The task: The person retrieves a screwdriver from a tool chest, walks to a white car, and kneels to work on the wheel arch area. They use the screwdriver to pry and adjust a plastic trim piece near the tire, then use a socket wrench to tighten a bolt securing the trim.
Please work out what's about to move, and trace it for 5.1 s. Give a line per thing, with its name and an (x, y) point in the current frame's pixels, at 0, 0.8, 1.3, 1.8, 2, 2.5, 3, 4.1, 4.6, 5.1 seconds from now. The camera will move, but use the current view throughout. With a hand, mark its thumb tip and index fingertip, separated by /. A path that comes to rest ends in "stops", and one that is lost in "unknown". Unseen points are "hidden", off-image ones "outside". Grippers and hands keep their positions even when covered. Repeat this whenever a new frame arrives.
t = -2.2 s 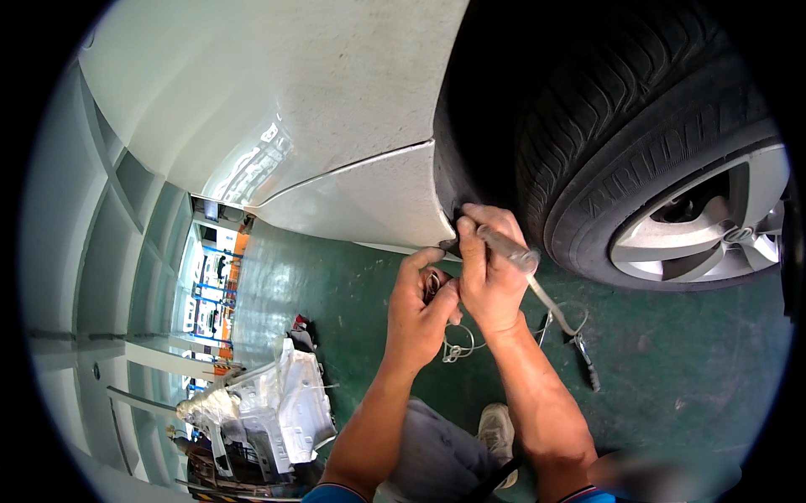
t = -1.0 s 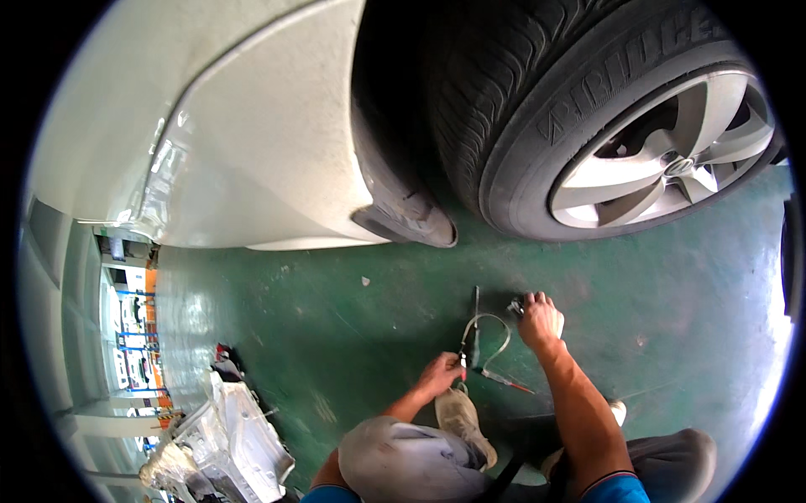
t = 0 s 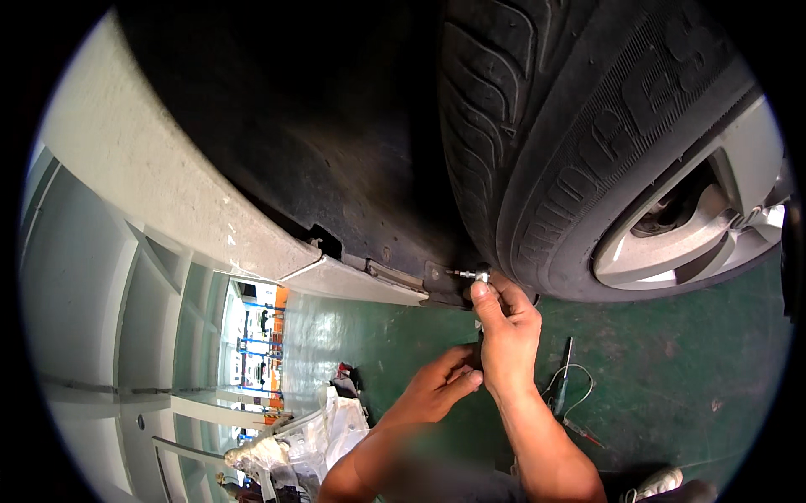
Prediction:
ratchet socket wrench with black grip: (481, 314) (473, 324) (460, 334) (462, 343) (475, 334) (470, 310) (512, 312) (485, 304) (489, 299) (491, 296)
left hand: (479, 373)/(482, 353) (487, 370)/(491, 366) (476, 375)/(488, 371) (484, 374)/(493, 369) (499, 367)/(503, 359) (506, 345)/(502, 326) (487, 382)/(485, 358) (448, 401)/(446, 380) (450, 402)/(448, 380) (454, 398)/(452, 380)
right hand: (478, 285)/(480, 277) (470, 283)/(478, 272) (467, 272)/(468, 302) (464, 273)/(465, 299) (470, 277)/(472, 277) (468, 285)/(479, 254) (501, 311)/(495, 291) (476, 316)/(501, 285) (481, 313)/(496, 288) (473, 312)/(490, 289)

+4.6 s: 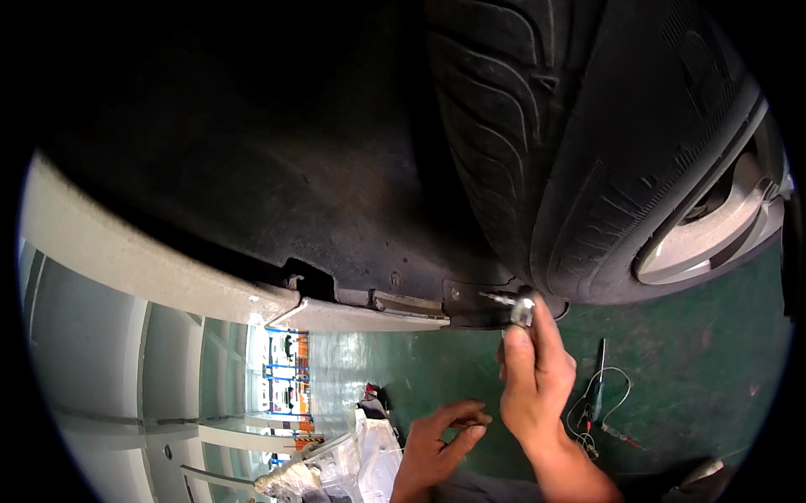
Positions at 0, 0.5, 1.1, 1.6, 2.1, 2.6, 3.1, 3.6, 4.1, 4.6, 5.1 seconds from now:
clear-handled test-light screwdriver with red tip and clip lead: (616, 434) (616, 434) (616, 434) (616, 434) (616, 434) (616, 434) (592, 345) (574, 345) (566, 333) (558, 308) (556, 308)
ratchet socket wrench with black grip: (521, 322) (522, 317) (550, 316) (543, 313) (547, 326) (663, 354) (670, 355) (679, 357) (687, 358) stops
left hand: (481, 428)/(478, 405) (486, 424)/(482, 404) (445, 353)/(436, 338) (435, 335)/(429, 335) (443, 342)/(436, 339) (589, 430)/(595, 419) (600, 425)/(605, 414) (532, 342)/(553, 331) (515, 308)/(532, 297) (498, 304)/(514, 278) (491, 310)/(509, 288)
right hand: (509, 331)/(524, 301) (500, 332)/(518, 302) (518, 324)/(514, 326) (498, 310)/(494, 331) (509, 331)/(511, 320) (674, 350)/(678, 334) (582, 380)/(592, 368) (567, 392)/(580, 334) (559, 345)/(569, 324) (560, 326)/(580, 302) (557, 329)/(576, 305)

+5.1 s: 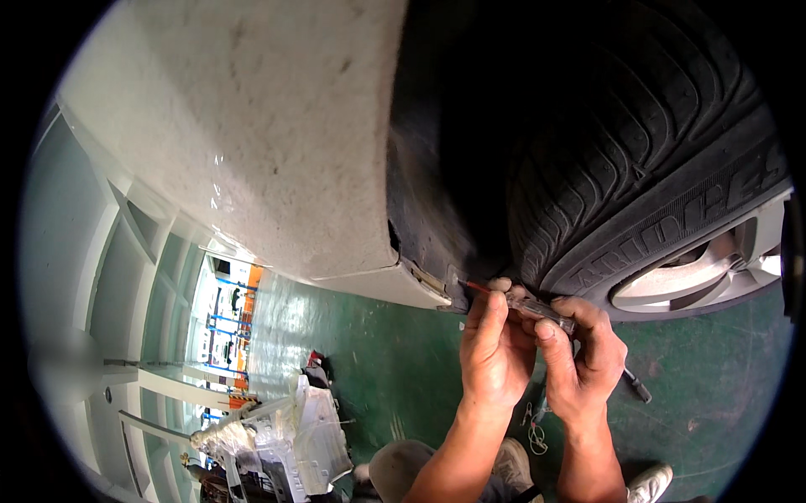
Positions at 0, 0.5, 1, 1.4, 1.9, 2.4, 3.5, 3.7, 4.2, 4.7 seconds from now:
clear-handled test-light screwdriver with red tip and clip lead: (531, 309) (531, 309) (527, 307) (509, 294) (503, 317) (517, 305) (512, 309) (511, 308) (514, 307) (510, 320)
left hand: (485, 299)/(502, 283) (479, 297)/(498, 284) (477, 296)/(497, 284) (473, 284)/(492, 279) (472, 293)/(488, 288) (476, 292)/(494, 282) (477, 292)/(495, 284) (475, 293)/(493, 284) (474, 292)/(491, 284) (471, 295)/(487, 291)
right hand: (541, 323)/(560, 308) (537, 324)/(559, 307) (534, 325)/(558, 303) (523, 306)/(541, 282) (520, 343)/(537, 327) (536, 330)/(557, 308) (541, 325)/(561, 306) (541, 323)/(561, 304) (540, 323)/(557, 305) (533, 336)/(552, 323)

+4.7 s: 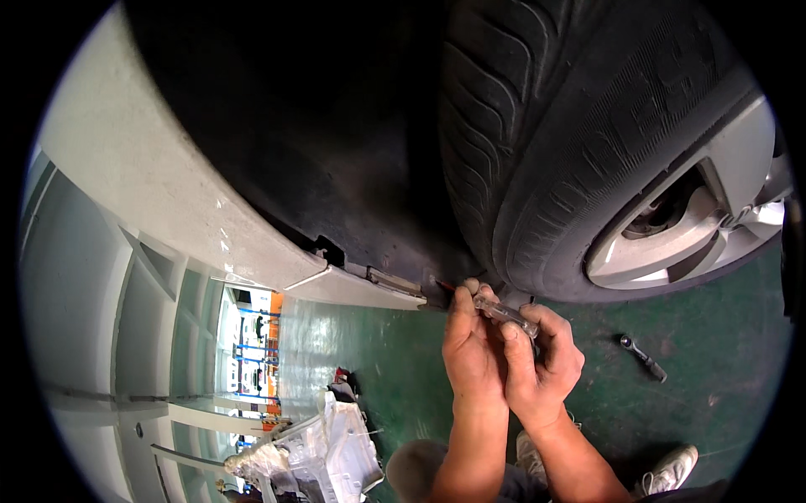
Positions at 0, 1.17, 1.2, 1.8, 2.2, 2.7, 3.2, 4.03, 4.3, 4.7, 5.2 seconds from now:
clear-handled test-light screwdriver with red tip and clip lead: (502, 313) (513, 300) (513, 299) (509, 302) (501, 293) (504, 302) (513, 310) (508, 311) (504, 327) (494, 315) (486, 296)
left hand: (454, 292)/(469, 287) (460, 289)/(484, 276) (460, 288)/(485, 274) (452, 291)/(474, 279) (451, 286)/(472, 281) (450, 287)/(471, 286) (456, 298)/(476, 289) (454, 290)/(473, 286) (455, 295)/(472, 295) (446, 291)/(466, 287) (451, 296)/(477, 283)
right hand: (513, 325)/(531, 310) (526, 315)/(538, 296) (526, 314)/(538, 295) (521, 315)/(536, 297) (513, 302)/(544, 290) (514, 314)/(545, 315) (522, 324)/(550, 313) (519, 324)/(547, 320) (511, 344)/(540, 342) (496, 323)/(508, 302) (491, 302)/(501, 287)

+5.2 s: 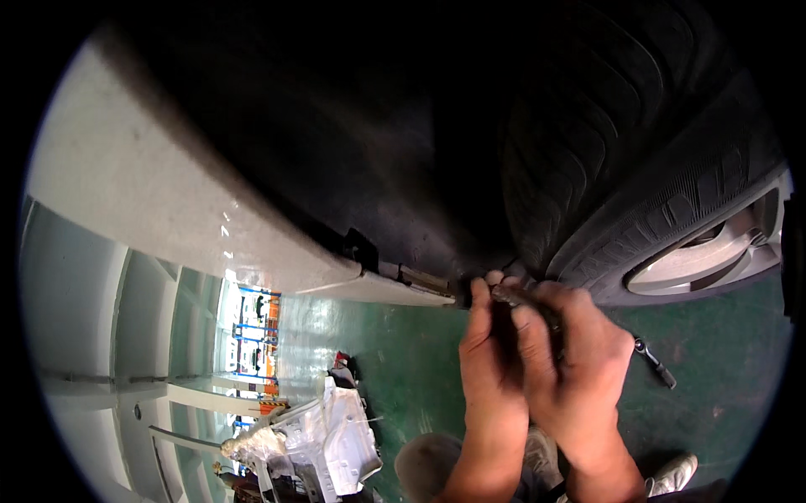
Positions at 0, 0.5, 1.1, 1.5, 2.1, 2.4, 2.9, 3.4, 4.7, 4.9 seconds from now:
clear-handled test-light screwdriver with red tip and clip lead: (516, 298) (538, 338) (539, 324) (536, 317) (536, 326) (531, 331) (495, 318) (460, 202) (435, 193) (447, 214)
left hand: (475, 294)/(504, 282) (489, 293)/(513, 289) (488, 306)/(514, 294) (479, 294)/(502, 284) (486, 308)/(514, 304) (511, 360)/(510, 336) (499, 361)/(479, 334) (488, 365)/(473, 337) (479, 371)/(473, 349) (461, 357)/(454, 324)
right hand: (527, 308)/(539, 291) (536, 354)/(554, 332) (548, 329)/(560, 322) (543, 319)/(556, 310) (546, 335)/(561, 312) (523, 349)/(539, 325) (489, 342)/(499, 325) (454, 216)/(459, 187) (437, 213)/(437, 175) (450, 236)/(448, 196)

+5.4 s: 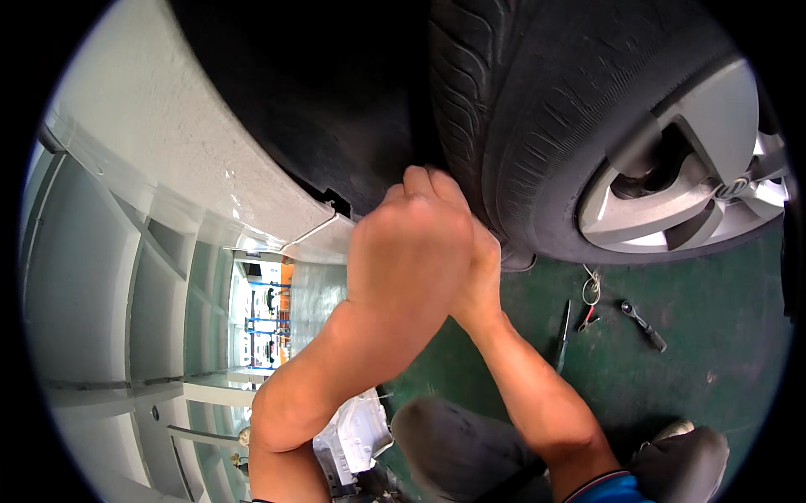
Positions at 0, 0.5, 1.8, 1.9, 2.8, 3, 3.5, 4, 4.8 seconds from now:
left hand: (420, 226)/(430, 202) (418, 214)/(431, 193) (426, 169)/(424, 147) (426, 170)/(424, 146) (429, 174)/(430, 148) (432, 178)/(431, 149) (442, 187)/(430, 145) (441, 191)/(431, 151) (490, 322)/(485, 299)
right hand: (428, 231)/(425, 206) (450, 230)/(443, 215) (468, 237)/(465, 224) (467, 238)/(466, 223) (459, 236)/(455, 221) (452, 229)/(445, 212) (441, 223)/(441, 223) (440, 229)/(440, 226) (532, 312)/(537, 279)

